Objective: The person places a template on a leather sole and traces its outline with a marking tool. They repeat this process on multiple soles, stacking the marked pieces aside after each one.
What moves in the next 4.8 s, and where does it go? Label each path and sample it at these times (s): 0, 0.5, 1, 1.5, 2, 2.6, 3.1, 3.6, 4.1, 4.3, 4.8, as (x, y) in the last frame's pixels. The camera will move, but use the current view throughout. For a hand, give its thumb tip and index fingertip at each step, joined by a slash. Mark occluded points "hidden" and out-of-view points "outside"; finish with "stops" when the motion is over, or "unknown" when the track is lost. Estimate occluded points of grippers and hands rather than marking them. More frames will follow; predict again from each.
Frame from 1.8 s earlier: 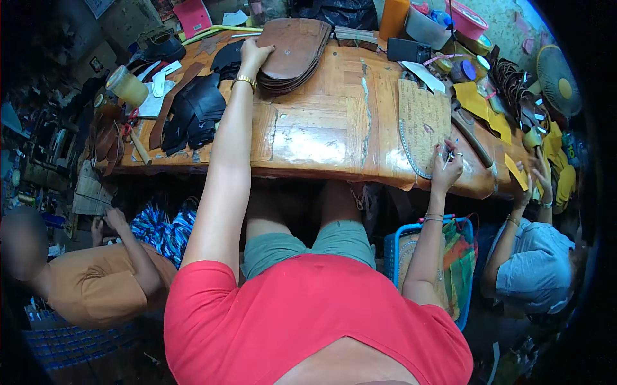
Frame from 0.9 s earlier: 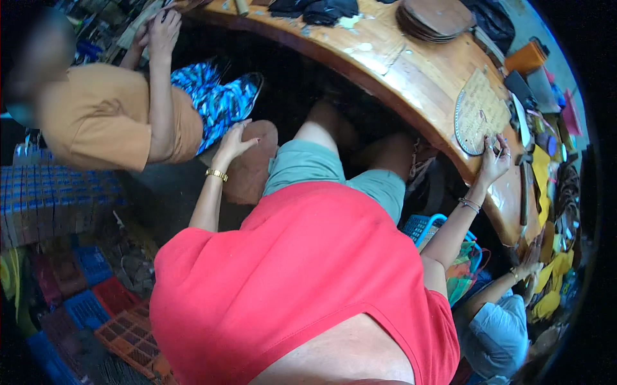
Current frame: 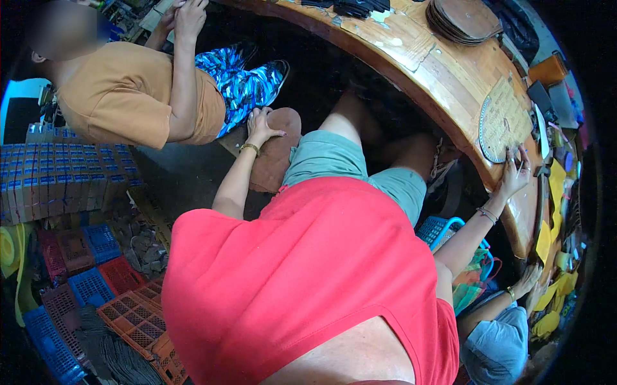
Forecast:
tan cardboard template: (504, 119) (504, 119) (504, 119) (565, 190) (497, 114) (485, 98) (477, 99) (479, 100) (480, 101) (477, 103) (470, 103)
brown leather sole piece: (275, 150) (277, 148) (371, 80) (490, 83) (471, 85) (476, 129) (462, 122) (465, 128) stops
thin silver marking pen: (519, 160) (519, 164) (524, 167) (559, 255) (533, 133) (510, 137) (500, 145) (505, 146) (504, 145) (503, 145) (517, 113)
left hand: (283, 134)/(271, 108) (287, 134)/(274, 114) (349, 80)/(356, 68) (498, 49)/(502, 41) (486, 61)/(487, 51) (469, 104)/(473, 59) (452, 116)/(473, 72) (452, 124)/(473, 75) (460, 116)/(471, 71) (480, 98)/(482, 65) (483, 84)/(485, 54)
right hand: (510, 148)/(520, 145) (510, 148)/(520, 146) (516, 161)/(522, 153) (563, 231)/(567, 236) (529, 120)/(533, 119) (499, 126)/(506, 123) (485, 133)/(496, 127) (490, 133)/(500, 127) (489, 135)/(500, 127) (489, 135)/(499, 128) (506, 104)/(513, 100)

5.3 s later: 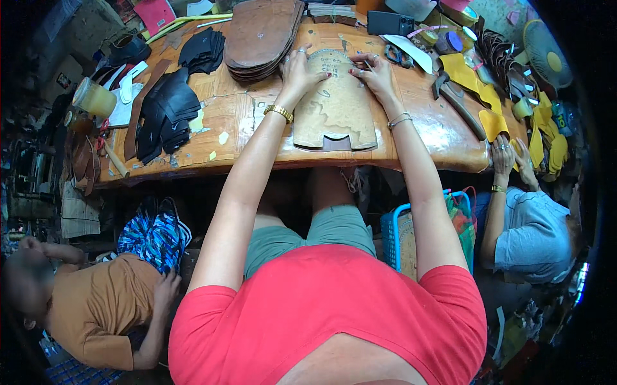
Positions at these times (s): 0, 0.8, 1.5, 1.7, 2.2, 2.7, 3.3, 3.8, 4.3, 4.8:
left hand: (328, 75)/(308, 44) (326, 75)/(313, 53) (327, 75)/(312, 54) (326, 77)/(316, 59) (327, 76)/(326, 63) (325, 77)/(322, 63) (326, 78)/(322, 61) (320, 95)/(320, 63) stops

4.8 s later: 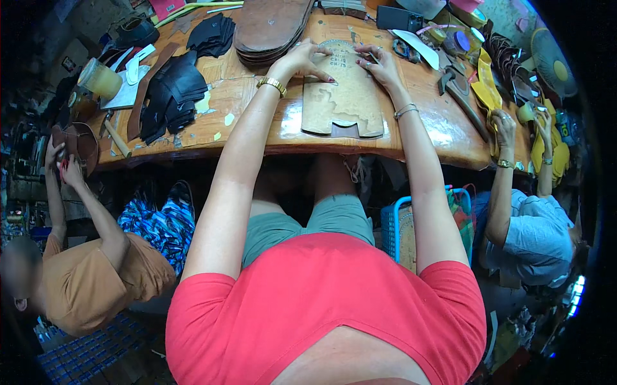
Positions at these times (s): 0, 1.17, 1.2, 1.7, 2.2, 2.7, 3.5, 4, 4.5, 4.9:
thin silver marking pen: (372, 57) (385, 56) (382, 55) (397, 105) (329, 117) (345, 118) (358, 115) (372, 122) (379, 128) (403, 120)
left hand: (328, 84)/(330, 54) (356, 110)/(356, 69) (356, 110)/(356, 69) (353, 111)/(359, 67) (349, 110)/(359, 66) (343, 103)/(361, 67) (345, 108)/(359, 67) (351, 113)/(358, 67) unknown
right hand: (358, 62)/(357, 50) (371, 53)/(367, 46) (376, 51)/(371, 45) (388, 103)/(378, 104) (317, 123)/(315, 123) (340, 121)/(338, 121) (353, 113)/(351, 113) (370, 123)/(367, 123) (375, 130)/(373, 129) (398, 117)/(394, 118)

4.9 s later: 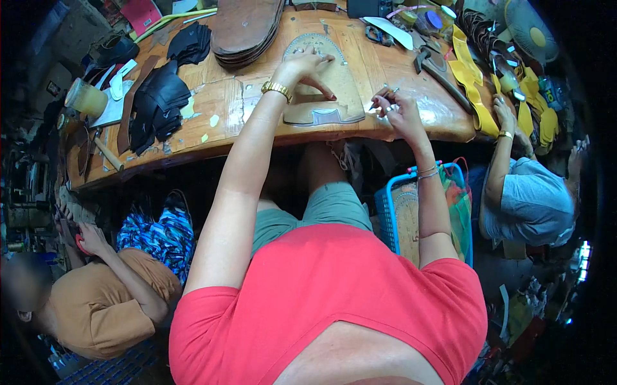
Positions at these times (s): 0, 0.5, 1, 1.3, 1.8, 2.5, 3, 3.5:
thin silver marking pen: (383, 101) (366, 44) (348, 50) (361, 47) (348, 48) (353, 43) (343, 45) (344, 43)
right hand: (377, 99)/(374, 100) (360, 45)/(355, 52) (346, 52)/(345, 50) (355, 41)/(351, 48) (343, 45)/(344, 47) (345, 38)/(344, 44) (341, 38)/(342, 40) (341, 36)/(340, 37)

